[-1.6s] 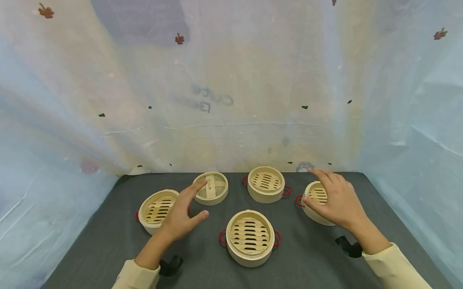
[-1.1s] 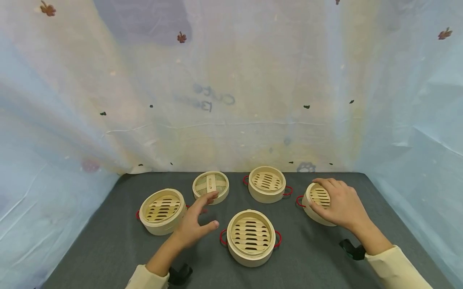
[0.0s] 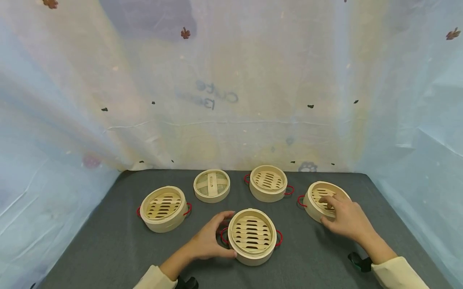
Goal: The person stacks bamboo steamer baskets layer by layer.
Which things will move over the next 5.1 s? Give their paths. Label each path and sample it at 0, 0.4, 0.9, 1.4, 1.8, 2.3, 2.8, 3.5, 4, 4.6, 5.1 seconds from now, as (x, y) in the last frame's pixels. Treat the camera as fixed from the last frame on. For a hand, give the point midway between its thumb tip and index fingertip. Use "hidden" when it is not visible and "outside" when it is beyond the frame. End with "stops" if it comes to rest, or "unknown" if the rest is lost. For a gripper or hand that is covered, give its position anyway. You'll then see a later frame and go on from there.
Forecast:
bamboo steamer basket with red handles: (326, 203) (326, 203) (326, 203) (326, 203) (325, 203) (320, 200) (316, 198) (305, 199) (294, 202) (277, 210) (263, 218)
bamboo steamer basket with red handles: (252, 237) (252, 236) (252, 236) (252, 237) (252, 237) (252, 236) (253, 235) (252, 234) (253, 234) (253, 233) (243, 255)
right hand: (319, 210) (321, 213) (321, 212) (320, 213) (320, 211) (315, 208) (311, 204) (298, 206) (286, 211) (267, 224) (254, 234)

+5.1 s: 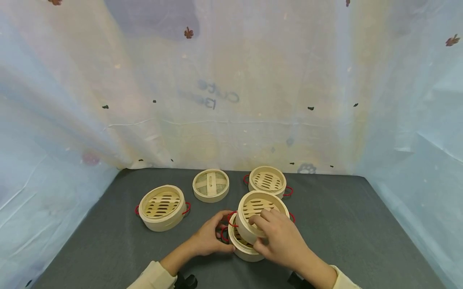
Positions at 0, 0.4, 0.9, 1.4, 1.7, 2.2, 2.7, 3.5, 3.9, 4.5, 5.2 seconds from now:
bamboo steamer basket with red handles: (263, 217) (258, 220) (254, 221) stops
left hand: (233, 231) (233, 231) (232, 231) (232, 230) (232, 230) (232, 231) (232, 231) (232, 232) (233, 230) (234, 228) (233, 221)
right hand: (253, 233) (247, 237) (242, 239) (240, 240) (240, 242) (240, 243) (241, 242) (242, 243) (242, 241) (254, 227) (276, 201)

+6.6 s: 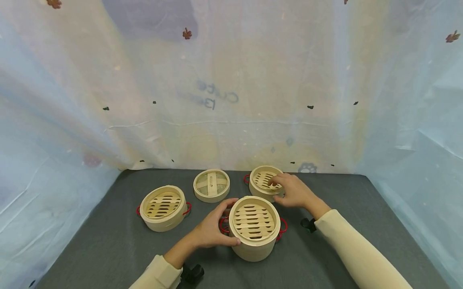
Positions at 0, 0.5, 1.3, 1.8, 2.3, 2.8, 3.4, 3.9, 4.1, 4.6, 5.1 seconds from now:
bamboo steamer basket with red handles: (268, 184) (268, 184) (268, 184) (268, 184) (268, 182) (268, 176) (268, 172) (269, 170) (270, 169) (269, 175) (266, 183)
right hand: (268, 191) (264, 193) (262, 192) (263, 192) (264, 190) (265, 186) (266, 182) (267, 180) (268, 180) (268, 186) (267, 195)

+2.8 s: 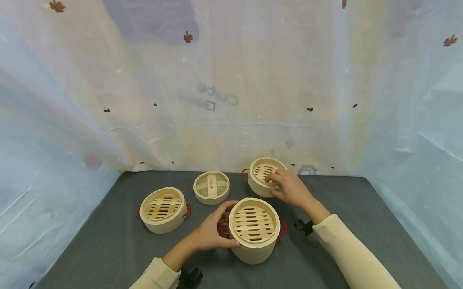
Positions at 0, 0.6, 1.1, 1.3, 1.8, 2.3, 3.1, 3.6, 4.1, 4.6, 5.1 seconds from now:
bamboo steamer basket with red handles: (268, 177) (268, 174) (269, 172) (269, 171) (269, 177) (266, 185) (263, 197) (259, 205) (258, 210) (256, 213) (254, 214)
right hand: (265, 187) (266, 184) (267, 182) (268, 182) (268, 188) (267, 196) (267, 211) (266, 222) (265, 228) (262, 232) (260, 235)

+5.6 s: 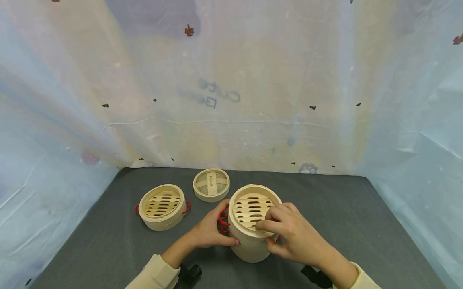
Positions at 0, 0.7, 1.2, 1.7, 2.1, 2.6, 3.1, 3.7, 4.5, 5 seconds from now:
left hand: (236, 220) (236, 220) (236, 220) (236, 220) (236, 219) (236, 219) (235, 220) (232, 217) (216, 201) (207, 201)
right hand: (259, 236) (259, 236) (260, 236) (260, 236) (260, 236) (264, 222) (268, 215) stops

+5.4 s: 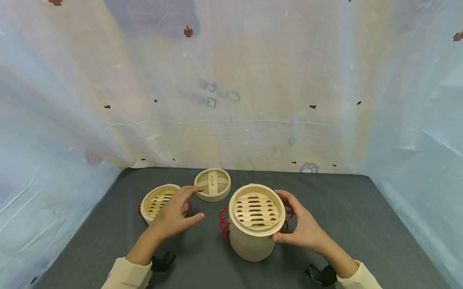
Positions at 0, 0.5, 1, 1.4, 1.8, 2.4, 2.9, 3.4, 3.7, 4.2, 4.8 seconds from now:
left hand: (202, 203) (190, 206) (180, 208) (175, 212) (172, 215) (172, 215) stops

